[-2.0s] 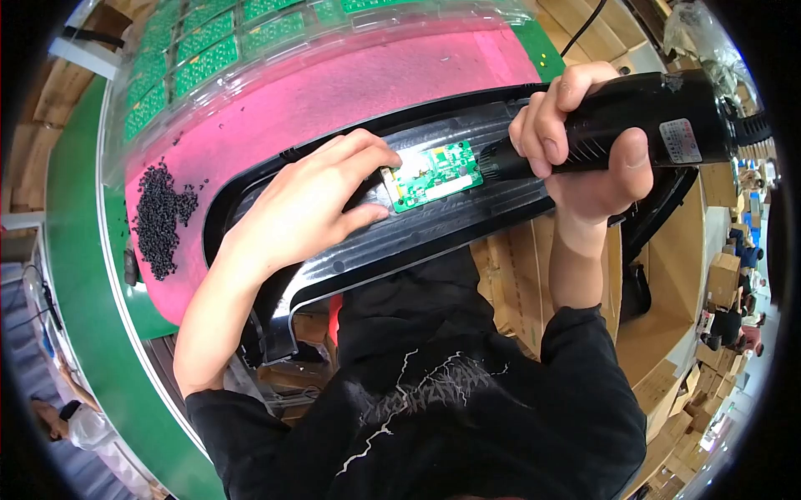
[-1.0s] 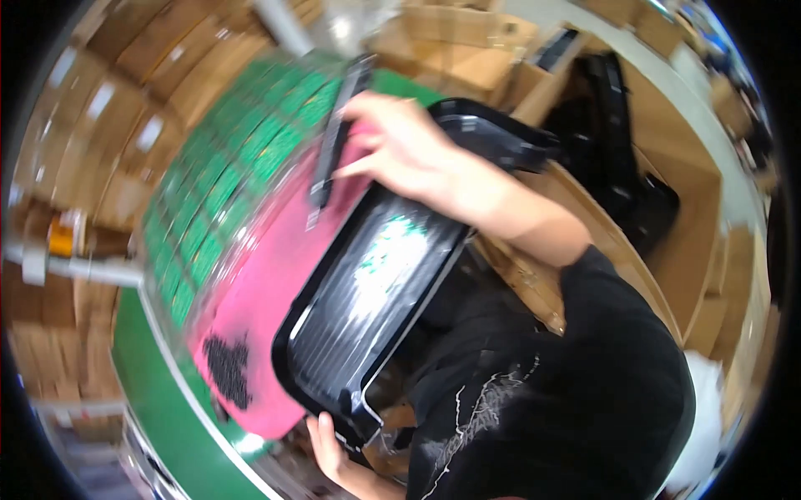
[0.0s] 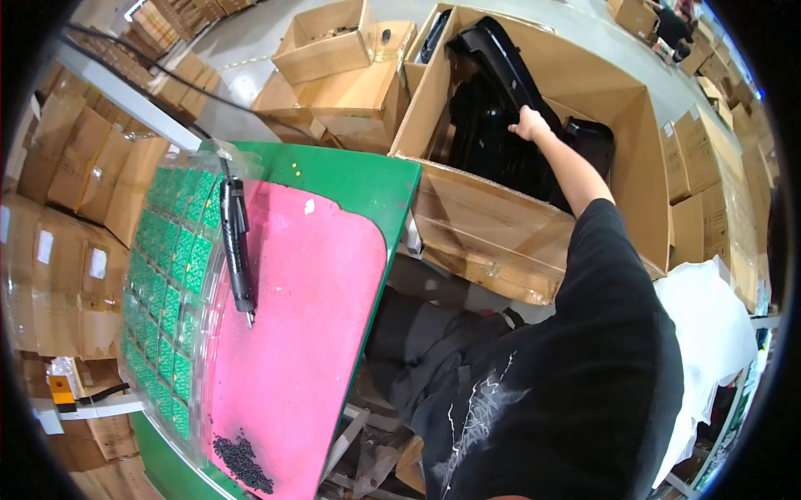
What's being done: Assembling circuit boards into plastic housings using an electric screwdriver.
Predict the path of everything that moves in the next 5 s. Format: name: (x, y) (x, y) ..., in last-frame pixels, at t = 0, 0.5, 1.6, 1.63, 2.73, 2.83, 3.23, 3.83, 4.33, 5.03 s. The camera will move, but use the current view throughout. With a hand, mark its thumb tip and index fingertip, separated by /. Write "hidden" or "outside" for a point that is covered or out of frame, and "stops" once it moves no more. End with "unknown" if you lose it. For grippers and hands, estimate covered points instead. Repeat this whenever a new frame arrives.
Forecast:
black electric screwdriver: (237, 246) (237, 246) (237, 246) (237, 246) (237, 246) (237, 246) (237, 246) (237, 246) (260, 216) (211, 276)
black plastic housing: (516, 87) (522, 83) (318, 338) (319, 340) (327, 350) stops
green circuit board: hidden hidden (206, 258) (209, 257) (286, 342) (297, 341) (304, 337) (297, 348) stops
left hand: outside outside (299, 458)/(277, 459) (299, 458)/(276, 461) (302, 376)/(268, 351) (310, 374)/(277, 351) (316, 374)/(283, 352) (267, 386)/(239, 370) (249, 447)/(238, 436) (232, 406)/(222, 398)
right hand: (510, 128)/(522, 115) (535, 94)/(539, 89) (217, 244)/(187, 243) (218, 244)/(186, 241) (316, 320)/(276, 298) (329, 316)/(290, 298) (338, 310)/(298, 296) (339, 305)/(286, 288) (229, 168)/(228, 160) (164, 219)/(155, 260)

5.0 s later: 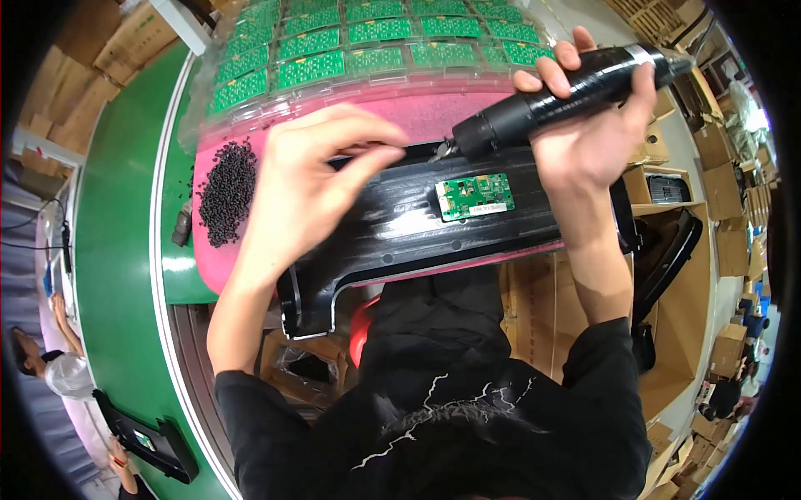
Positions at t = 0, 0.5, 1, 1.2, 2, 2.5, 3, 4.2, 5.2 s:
black electric screwdriver: (563, 96) (636, 182) (614, 189) (606, 190) (606, 129) (571, 118) (564, 114) (385, 130) (399, 135)
left hand: (386, 153)/(394, 136) (455, 183)/(468, 158) (460, 200)/(473, 171) (459, 200)/(469, 173) (446, 208)/(446, 201) (435, 221)/(434, 213) (433, 213)/(433, 206) (462, 184)/(456, 170) (456, 195)/(451, 192)
right hand: (649, 71)/(575, 33) (747, 221)/(701, 124) (737, 269)/(697, 148) (730, 284)/(688, 148) (656, 164)/(614, 132) (622, 115)/(569, 93) (543, 77)/(539, 85) (422, 226)/(420, 215) (429, 243)/(423, 230)

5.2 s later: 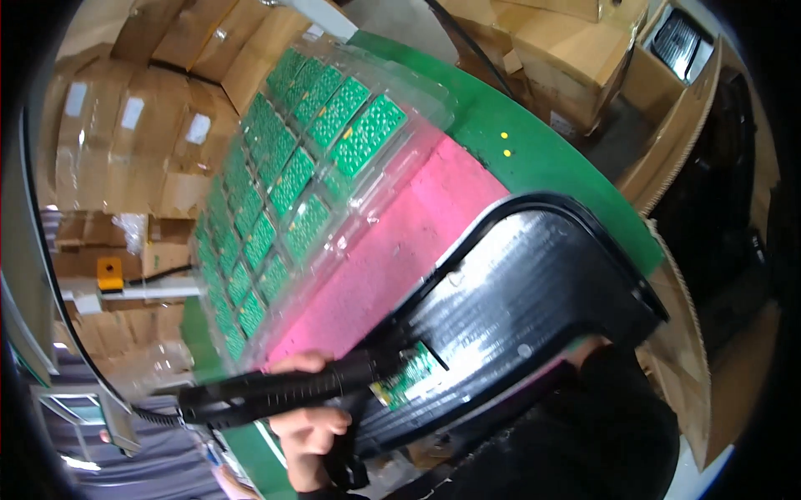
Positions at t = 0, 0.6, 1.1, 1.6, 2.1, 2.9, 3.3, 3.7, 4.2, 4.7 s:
black electric screwdriver: (294, 387) (293, 347) (319, 354) (319, 363) outside (278, 480) (289, 450) (294, 396) (273, 490) (276, 499)
left hand: (348, 421)/(344, 418) (371, 412)/(366, 398) (386, 406)/(380, 402) (386, 405)/(380, 402) (362, 418)/(358, 410) (343, 380)/(340, 375) (341, 378)/(338, 373) (355, 380)/(350, 369) (367, 391)/(358, 379) (369, 397)/(362, 389)
right hand: (453, 347)/(447, 332) (320, 452)/(246, 361) (291, 355)/(291, 321) (288, 366)/(294, 329) unknown

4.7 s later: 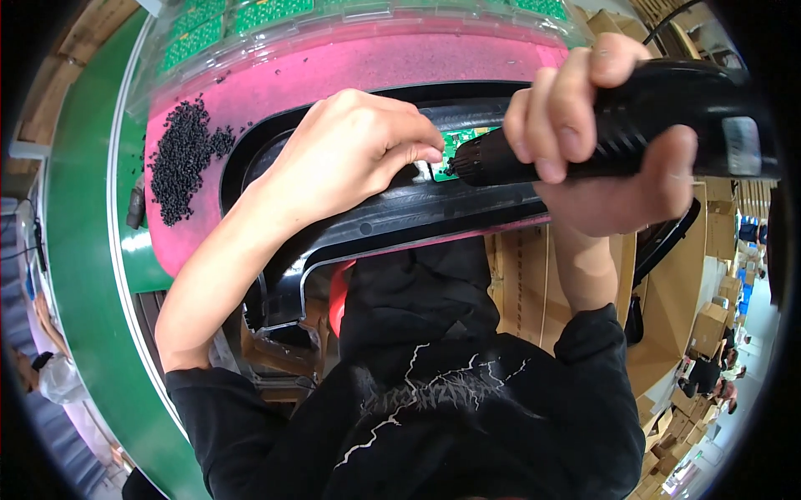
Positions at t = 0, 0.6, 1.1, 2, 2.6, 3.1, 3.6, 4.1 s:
black electric screwdriver: (613, 131) (581, 101) (597, 156) (644, 138) (614, 99) (573, 69) (520, 41) (520, 41)
black plastic housing: (425, 185) (425, 185) (425, 185) (425, 185) (425, 185) (432, 185) (468, 167) (208, 123)
green circuit board: (461, 150) (461, 150) (461, 150) (461, 150) (461, 150) (478, 168) (508, 159) (192, 81)
left hand: (432, 154)/(429, 140) (383, 48)/(371, 84) (422, 159)/(420, 143) (400, 173)/(433, 150) (342, 102)/(368, 73) (296, 298)/(294, 293) (320, 310)/(361, 248) (200, 387)/(178, 320)
right hand: (711, 189)/(614, 66) (526, 138)/(469, 67) (721, 312)/(692, 118) (688, 145)/(633, 93) (583, 101)/(569, 72) (626, 59)/(612, 59) outside outside

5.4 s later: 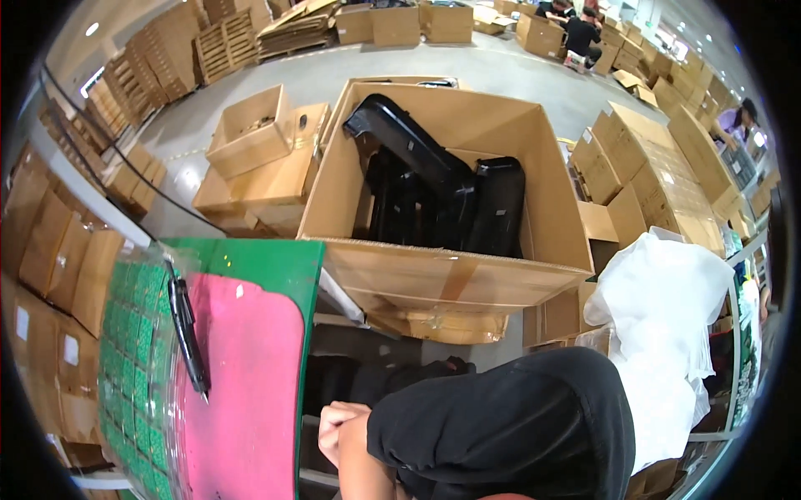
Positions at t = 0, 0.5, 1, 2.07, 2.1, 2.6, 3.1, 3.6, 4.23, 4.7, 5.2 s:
black plastic housing: (419, 150) (419, 150) (419, 150) (411, 142) (409, 138) (409, 148) (286, 252) (263, 424) (272, 421) stops
green circuit board: hidden hidden hidden hidden hidden hidden hidden (151, 390) (147, 475) (196, 409) (247, 407)
left hand: (352, 420)/(365, 421) (367, 363)/(377, 364) (367, 364)/(376, 365) (373, 357)/(382, 354) (374, 355)/(383, 350) (356, 412)/(360, 405) outside/(280, 499) outside outside (229, 446)/(196, 425) (266, 442)/(235, 423)
right hand: outside (397, 451)/(377, 476) (414, 375)/(406, 382) (383, 164)/(391, 145) (397, 172)/(407, 151) (407, 185)/(410, 176) (322, 249)/(309, 249) (164, 395)/(139, 399) (164, 469)/(103, 450) (205, 390)/(171, 370) (267, 380)/(235, 371)

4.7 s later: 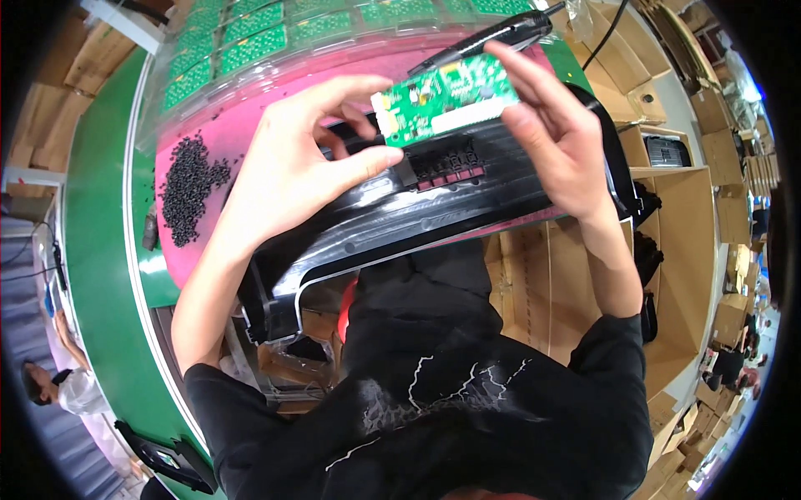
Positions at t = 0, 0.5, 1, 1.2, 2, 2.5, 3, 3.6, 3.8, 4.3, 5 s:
black electric screwdriver: (486, 45) (486, 45) (486, 45) (486, 45) (475, 20) (508, 35) (625, 134) (606, 153) (603, 156) (594, 76) (547, 72)
green circuit board: (444, 100) (444, 164) stops
left hand: (383, 162)/(383, 95) (395, 200)/(401, 147) (394, 201)/(400, 147) (388, 175)/(383, 123) (220, 168)/(220, 155) (335, 129)/(340, 102) (395, 154)/(398, 146) (396, 172)/(400, 153) (397, 177)/(405, 161) (390, 148)/(375, 155) (400, 186)/(399, 174)
right hand: (497, 116)/(493, 48) (489, 180)/(483, 131) (490, 180)/(479, 132) (500, 172)/(490, 111) outside outside unknown

